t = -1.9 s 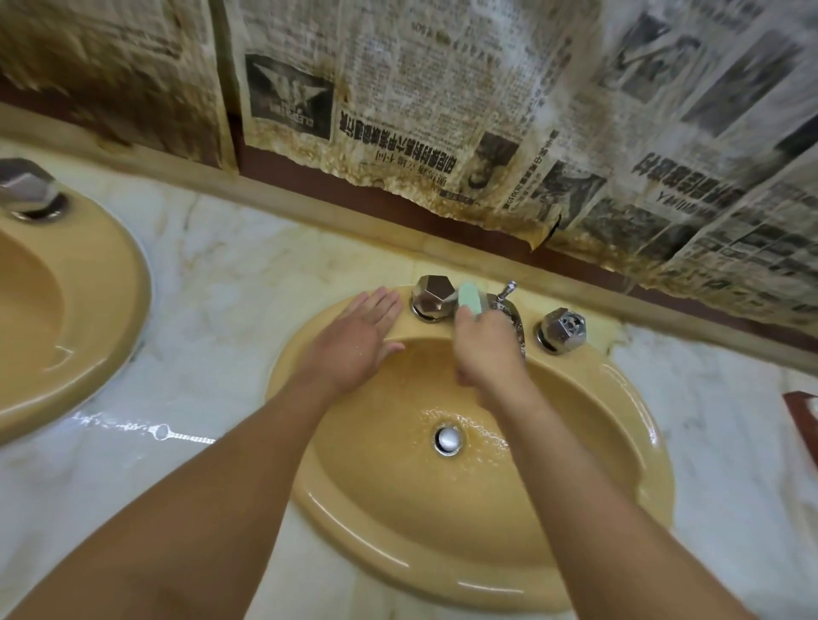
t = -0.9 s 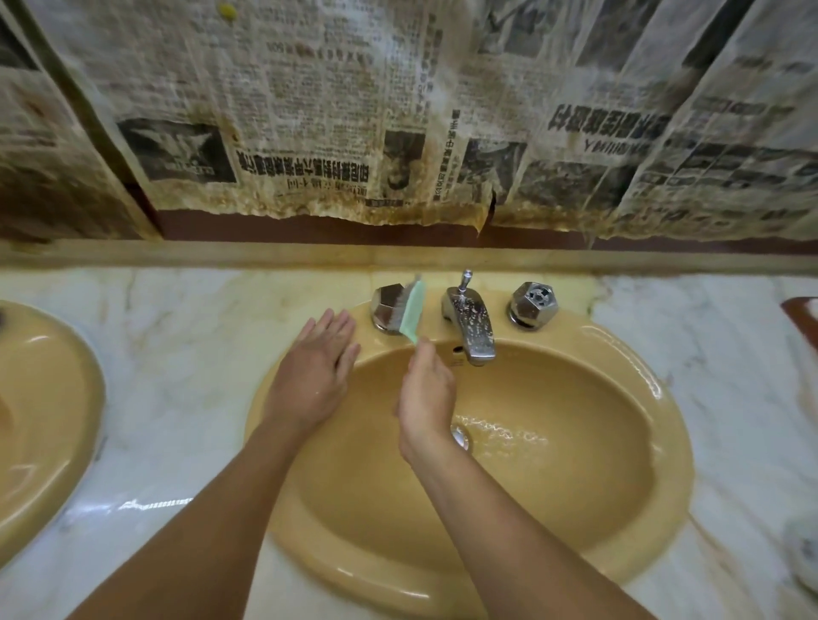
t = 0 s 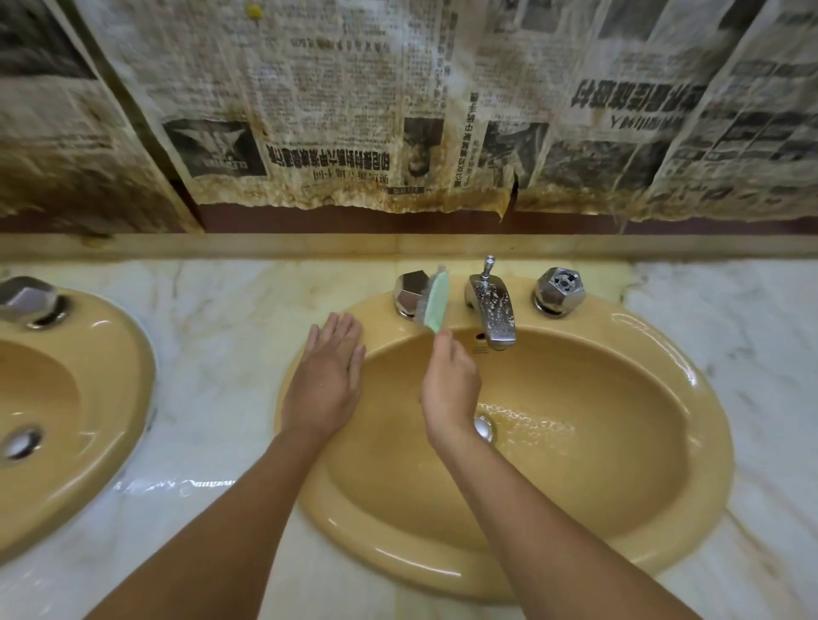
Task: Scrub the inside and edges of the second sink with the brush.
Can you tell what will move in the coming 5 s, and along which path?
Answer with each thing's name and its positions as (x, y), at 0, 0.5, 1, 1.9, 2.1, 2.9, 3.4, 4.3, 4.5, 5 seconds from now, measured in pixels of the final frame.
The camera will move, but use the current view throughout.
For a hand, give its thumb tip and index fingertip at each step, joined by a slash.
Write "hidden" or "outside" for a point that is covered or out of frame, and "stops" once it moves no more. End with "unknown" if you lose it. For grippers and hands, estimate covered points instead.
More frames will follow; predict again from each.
light green scrub brush: (435, 314) (408, 310) (374, 302) (400, 266) (400, 261) (453, 270) (421, 268) (519, 270) (545, 267) (597, 309)
left hand: (358, 345)/(355, 319) (352, 340)/(349, 315) (373, 347)/(348, 309) (378, 349)/(355, 307) (378, 348)/(357, 305) (384, 348)/(364, 303) (386, 348)/(363, 303) (394, 351)/(372, 300) (397, 347)/(376, 301) (403, 349)/(381, 301)
right hand: (444, 327)/(424, 360) (406, 325)/(421, 332) (373, 267)/(393, 264) (382, 241)/(405, 224) (402, 235)/(436, 231) (450, 247)/(480, 252) (427, 253)/(435, 259) (527, 253)/(537, 265) (568, 251)/(585, 267) (620, 308)/(630, 333)

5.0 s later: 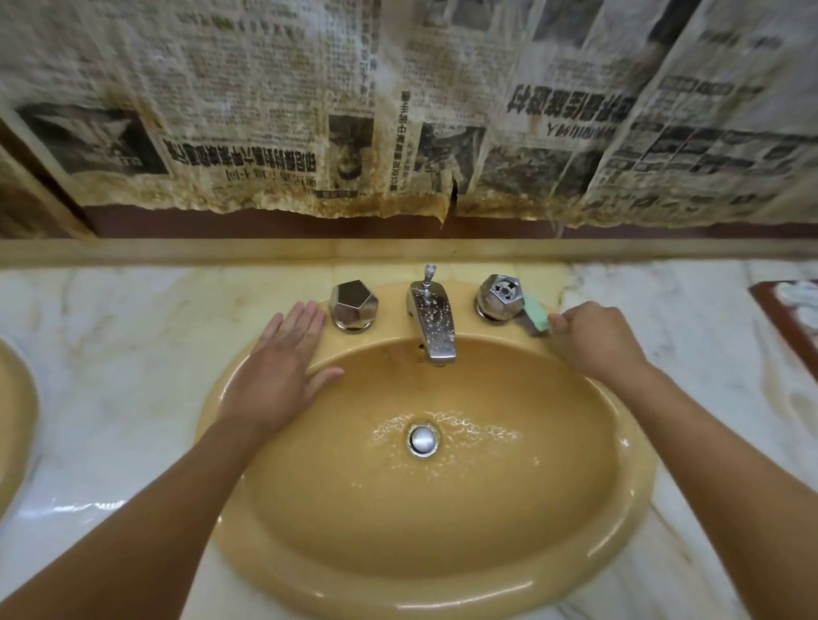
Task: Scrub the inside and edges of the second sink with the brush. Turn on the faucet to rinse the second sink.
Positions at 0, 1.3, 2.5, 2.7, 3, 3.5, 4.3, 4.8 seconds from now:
light green scrub brush: (537, 316) (464, 375) (483, 450) (460, 459) (460, 466) (468, 465) (455, 422) (437, 400)
left hand: (341, 366)/(316, 312) (344, 361)/(321, 303) (467, 406)/(462, 405) (448, 408)/(448, 415) (444, 417)/(442, 423) (455, 417)/(449, 421) (442, 383)/(442, 388) (425, 364)/(424, 362)
right hand: (558, 315)/(567, 339) (479, 387)/(457, 402) (477, 429)/(482, 465) (505, 313)/(527, 312) (484, 296)/(505, 292) (498, 311)/(495, 280) (471, 427)/(453, 456) (446, 400)/(440, 415)

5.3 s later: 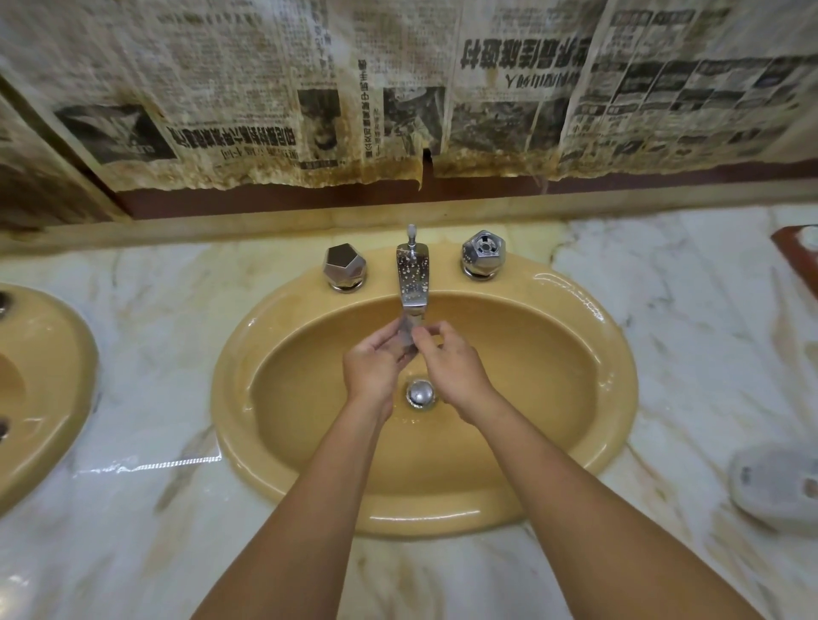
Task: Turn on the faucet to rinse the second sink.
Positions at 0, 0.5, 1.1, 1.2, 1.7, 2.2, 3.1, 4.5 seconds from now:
light green scrub brush: (412, 335) (418, 357) (459, 415) (429, 327) (437, 340) (650, 335) (670, 384) (670, 384)
left hand: (413, 334)/(406, 322) (416, 325)/(415, 316) (409, 341)/(408, 324) (409, 346)/(406, 329) (414, 342)/(409, 332) (412, 322)/(418, 335) (343, 379)/(366, 337) (423, 477)/(403, 443)
right hand: (418, 324)/(416, 334) (421, 323)/(415, 348) (413, 309)/(408, 316) (412, 310)/(409, 335) (428, 337)/(431, 363) (635, 340)/(653, 336) (419, 318)/(382, 324) (396, 344)/(379, 377)

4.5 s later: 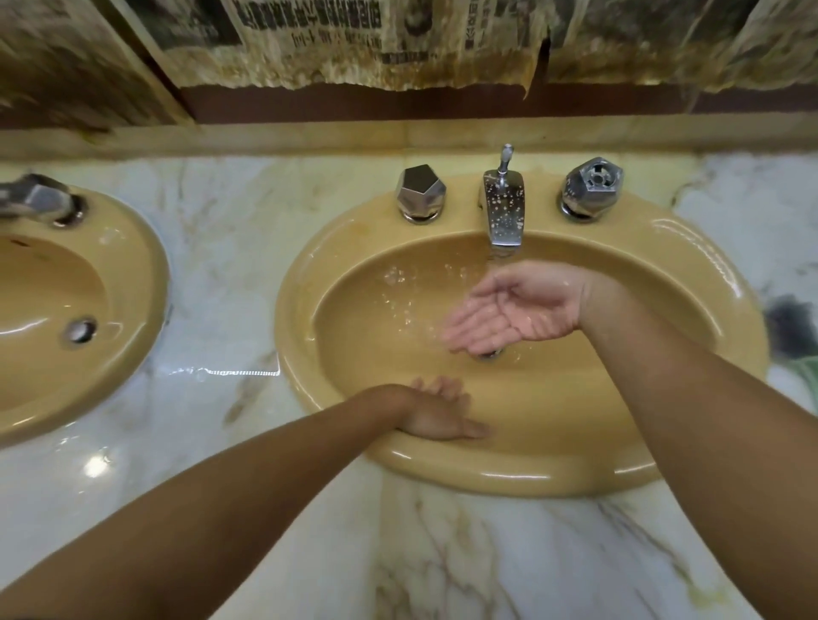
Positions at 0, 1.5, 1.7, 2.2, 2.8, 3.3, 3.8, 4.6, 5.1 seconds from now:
left hand: (485, 431)/(462, 392) (483, 265)/(512, 267) (510, 269)/(545, 278) (494, 270)/(520, 271) (474, 419)/(448, 379) (458, 422)/(445, 386) (452, 403)/(431, 355) (402, 310)/(433, 262) (410, 298)/(443, 253)
right hand: (472, 288)/(449, 322) (567, 394)/(581, 340) (601, 359)/(592, 313) (598, 377)/(604, 322) (525, 441)/(540, 442) (475, 299)/(450, 326) (499, 269)/(480, 267) (509, 270)/(478, 273) (492, 276)/(460, 280)

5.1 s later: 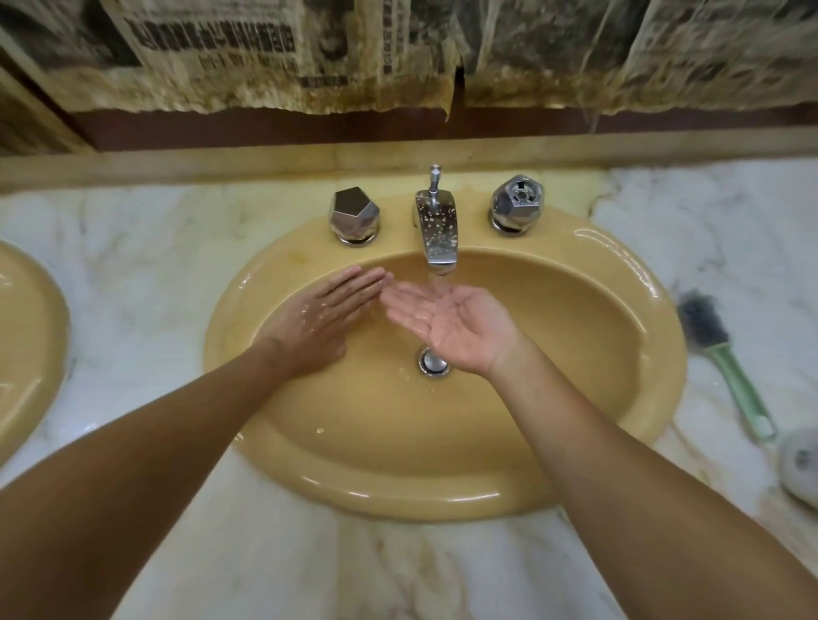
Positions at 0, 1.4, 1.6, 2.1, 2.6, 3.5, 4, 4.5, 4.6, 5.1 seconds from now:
left hand: (353, 322)/(383, 273) (433, 450)/(422, 441) (424, 448)/(411, 432) (405, 307)/(437, 295) (525, 314)/(547, 330) (319, 322)/(328, 256) (327, 272)/(308, 218) (302, 332)/(281, 265) (305, 319)/(271, 255) (293, 382)/(276, 307)
right hand: (433, 294)/(403, 300) (505, 436)/(518, 446) (477, 456)/(471, 465) (559, 365)/(543, 319) (558, 359)/(547, 309) (447, 271)/(406, 273) (398, 279)/(361, 281) (369, 272)/(342, 268) (336, 287)/(311, 300) (325, 298)/(295, 305)

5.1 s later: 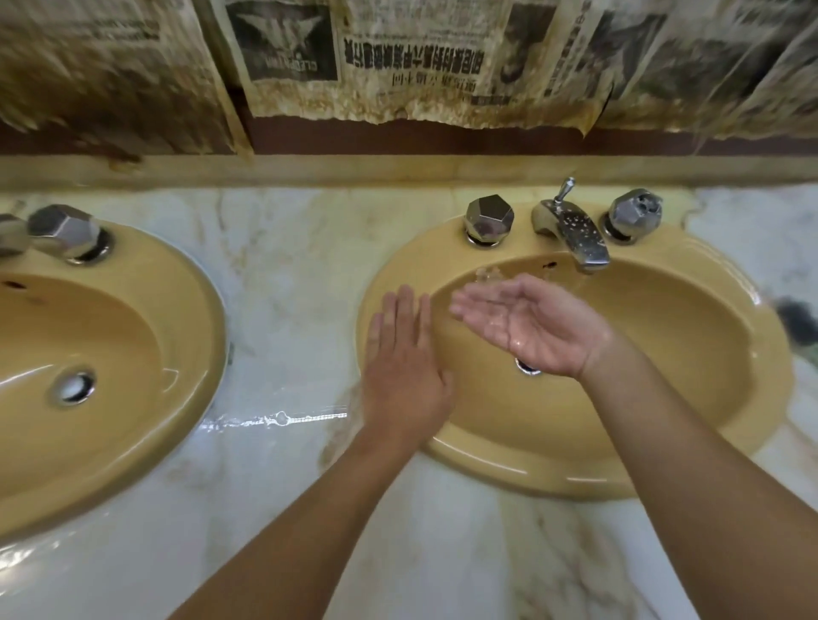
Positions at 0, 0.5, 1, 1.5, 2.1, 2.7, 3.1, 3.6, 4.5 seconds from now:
left hand: (442, 371)/(425, 301) (463, 415)/(444, 442) (497, 427)/(483, 455) (496, 370)/(484, 396) (542, 280)/(574, 273) (521, 430)/(483, 459) (546, 422)/(524, 455) (540, 292)/(576, 280) (633, 418)/(617, 458)
right hand: (495, 292)/(461, 299) (573, 271)/(549, 263) (578, 445)/(591, 478) (681, 422)/(677, 446) (691, 418)/(680, 442) (581, 465)/(576, 467) (626, 453)/(624, 464) (745, 364)/(788, 326) (730, 335)/(762, 288)

